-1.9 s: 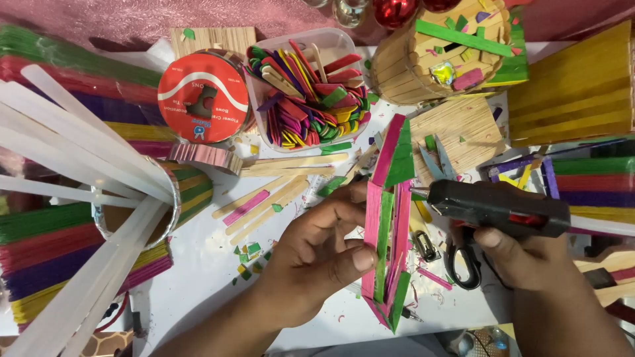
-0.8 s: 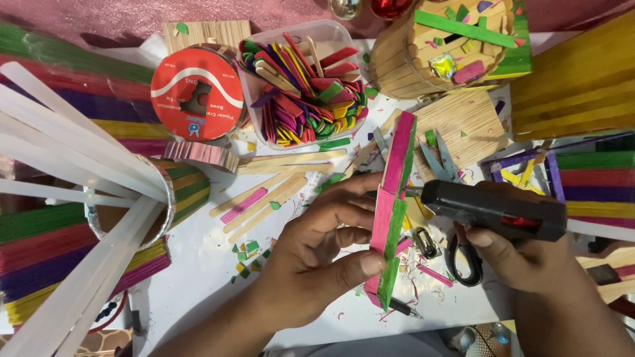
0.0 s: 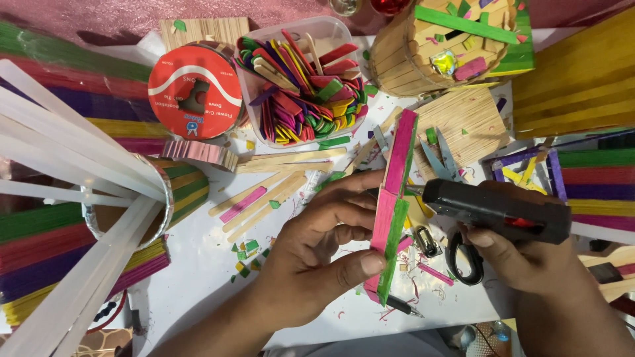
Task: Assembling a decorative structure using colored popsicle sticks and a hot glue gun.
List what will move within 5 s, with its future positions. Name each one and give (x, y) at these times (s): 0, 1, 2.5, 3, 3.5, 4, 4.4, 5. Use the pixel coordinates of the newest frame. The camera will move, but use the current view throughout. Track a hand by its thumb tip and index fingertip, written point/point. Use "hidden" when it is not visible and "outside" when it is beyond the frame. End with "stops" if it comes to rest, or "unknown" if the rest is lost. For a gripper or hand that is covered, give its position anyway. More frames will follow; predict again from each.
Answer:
pink and green popsicle stick frame: (391, 208) (393, 206) (372, 181) (375, 182) stops
black hot glue gun: (494, 210) (490, 216) (455, 231) (454, 232) (457, 234) (458, 234) (468, 232) (482, 213)
left hand: (378, 258)/(385, 233) (380, 257)/(387, 235) (367, 227)/(367, 204) (370, 230)/(370, 205) (374, 234)/(377, 213) stops
right hand: (477, 231)/(467, 218) (471, 237)/(467, 223) (469, 253)/(457, 175) (468, 255)/(459, 180) (470, 257)/(462, 183) (472, 257)/(464, 183) (484, 255)/(471, 186) (538, 240)/(499, 170)

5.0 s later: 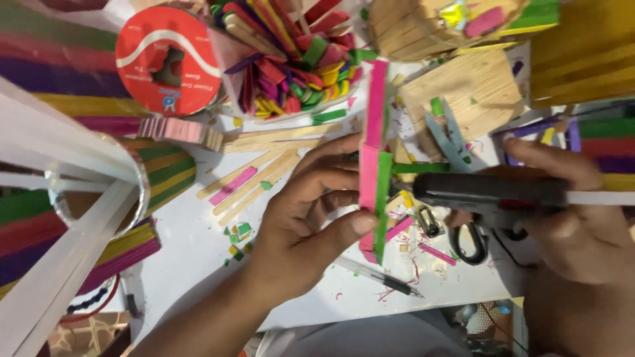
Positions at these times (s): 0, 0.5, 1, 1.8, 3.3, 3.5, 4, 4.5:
pink and green popsicle stick frame: (375, 163) (234, 229) (371, 176) (382, 170) (384, 167) (385, 167) (390, 171) (395, 174)
black hot glue gun: (490, 192) (371, 221) (484, 213) (476, 207) (473, 209) (475, 210) (478, 208) (483, 206)
left hand: (369, 220)/(369, 194) (241, 280)/(223, 247) (364, 226)/(361, 199) (372, 222)/(375, 190) (377, 226)/(378, 199) (379, 226)/(379, 201) (381, 230)/(381, 201) (387, 233)/(385, 205)
right hand: (553, 223)/(511, 144) (442, 199)/(372, 139) (582, 211)/(546, 127) (492, 232)/(518, 123) (484, 228)/(489, 154) (485, 228)/(492, 155) (486, 226)/(497, 153) (490, 225)/(504, 154)

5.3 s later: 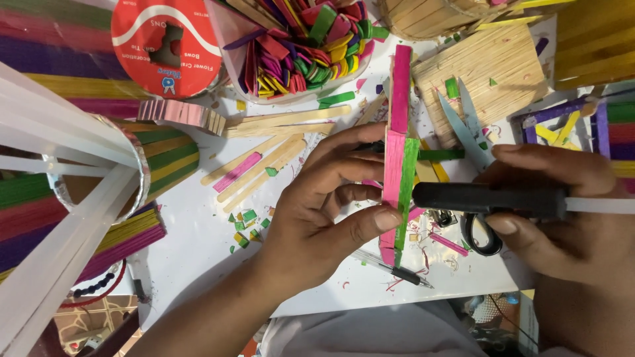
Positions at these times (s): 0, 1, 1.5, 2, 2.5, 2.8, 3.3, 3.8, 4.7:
pink and green popsicle stick frame: (399, 156) (409, 164) (413, 166) (395, 159) (397, 162) stops
black hot glue gun: (489, 199) (482, 198) (485, 198) (521, 184) (509, 158) (512, 171) (497, 162) (513, 159) (511, 159)
left hand: (393, 216)/(390, 181) (398, 219)/(398, 189) (398, 220)/(403, 191) (383, 210)/(388, 179) (385, 214)/(387, 181) (391, 217)/(394, 184) stops
right hand: (497, 223)/(510, 151) (489, 222)/(507, 155) (491, 219)/(508, 159) (533, 213)/(534, 146) (523, 189)/(531, 141) (510, 197)/(501, 170) (497, 199)/(507, 174) (502, 196)/(500, 129) (495, 193)/(485, 174)

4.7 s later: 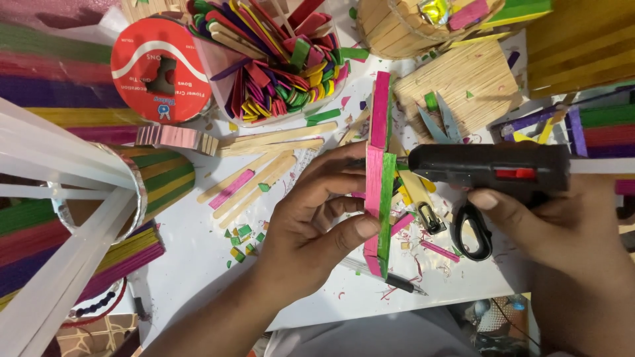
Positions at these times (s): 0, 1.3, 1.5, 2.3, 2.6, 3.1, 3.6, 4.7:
black hot glue gun: (488, 167) (473, 162) (473, 162) (480, 163) (473, 167) (473, 169) (481, 170) (477, 173)
right hand: (476, 200)/(465, 181) (468, 194)/(473, 174) (468, 193)/(473, 177) (472, 195)/(476, 172) (468, 197)/(469, 173) (466, 197)/(467, 174) (474, 201)/(472, 174) (471, 205)/(477, 174)

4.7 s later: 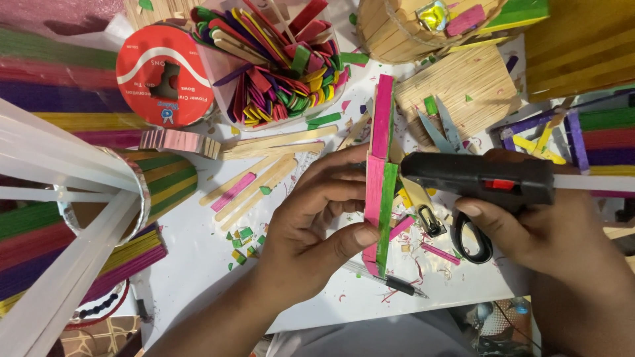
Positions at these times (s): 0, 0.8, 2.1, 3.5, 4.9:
black hot glue gun: (477, 177) (478, 185) (475, 184) (462, 198) (463, 202)
right hand: (471, 208)/(477, 177) (473, 217)/(479, 191) (468, 215)/(473, 182) (462, 223)/(466, 219) (466, 228)/(464, 211)

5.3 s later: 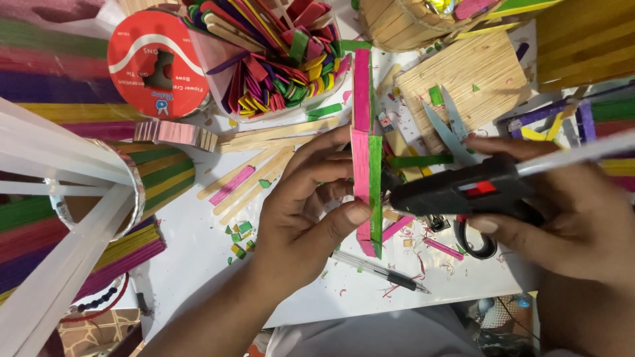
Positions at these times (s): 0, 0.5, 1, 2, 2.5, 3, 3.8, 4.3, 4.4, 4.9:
pink and green popsicle stick frame: (366, 154) (367, 154) (376, 159) (369, 153) (367, 152) (372, 153) (374, 155) (376, 157) stops
black hot glue gun: (458, 191) (479, 201) (475, 195) (458, 193) (462, 194) (456, 195) stops
right hand: (481, 230)/(475, 144) (613, 173)/(525, 129) (590, 188)/(513, 144) (471, 218)/(477, 162) (474, 220)/(481, 163) (464, 219)/(467, 170) (470, 220)/(471, 168) (465, 218)/(472, 166) stops

